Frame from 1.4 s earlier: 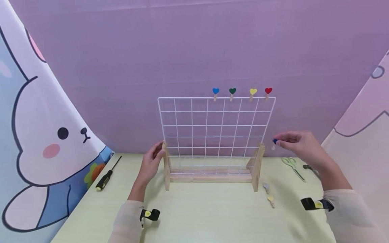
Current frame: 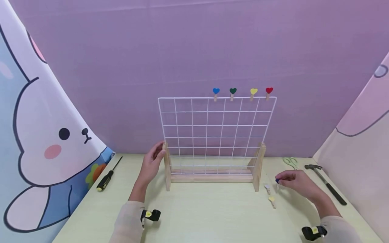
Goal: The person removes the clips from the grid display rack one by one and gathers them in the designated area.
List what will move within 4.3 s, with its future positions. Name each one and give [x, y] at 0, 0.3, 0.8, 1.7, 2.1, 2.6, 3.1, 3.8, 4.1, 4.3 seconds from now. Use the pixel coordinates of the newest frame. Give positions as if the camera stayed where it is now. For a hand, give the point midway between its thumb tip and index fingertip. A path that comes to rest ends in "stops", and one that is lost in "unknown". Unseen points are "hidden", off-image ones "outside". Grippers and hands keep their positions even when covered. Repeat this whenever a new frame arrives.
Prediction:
right hand: [276, 181] [275, 184] [272, 184] [271, 186] [272, 185] [280, 169] [297, 131] [293, 97] [285, 86] [275, 83]

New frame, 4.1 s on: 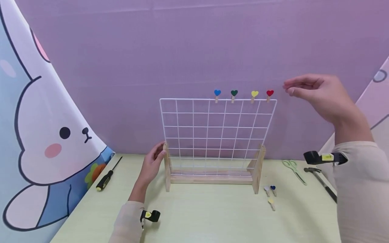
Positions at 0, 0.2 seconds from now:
right hand: [286, 89] [276, 85]

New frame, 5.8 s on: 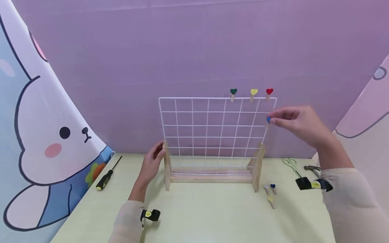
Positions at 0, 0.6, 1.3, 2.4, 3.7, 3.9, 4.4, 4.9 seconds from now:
light blue heart clip: [268, 122] [276, 144] [279, 167] [279, 200] stops
right hand: [268, 119] [276, 142] [279, 165] [277, 198] [276, 198] [276, 198] [276, 197] [288, 176]

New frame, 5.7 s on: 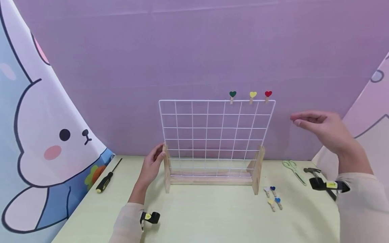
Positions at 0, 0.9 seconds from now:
right hand: [294, 121] [275, 89]

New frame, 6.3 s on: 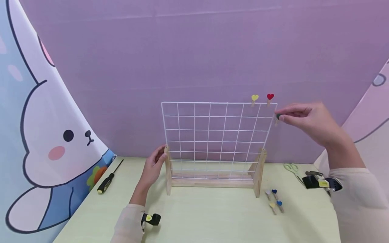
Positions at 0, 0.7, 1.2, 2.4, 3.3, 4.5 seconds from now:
green heart clip: [278, 119] [283, 148] [285, 170] [283, 194] stops
right hand: [278, 117] [283, 146] [283, 167] [282, 193] [281, 192] [289, 168]

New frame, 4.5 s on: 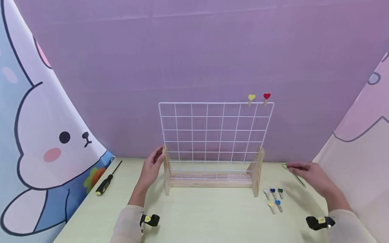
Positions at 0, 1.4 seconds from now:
right hand: [287, 167] [281, 95]

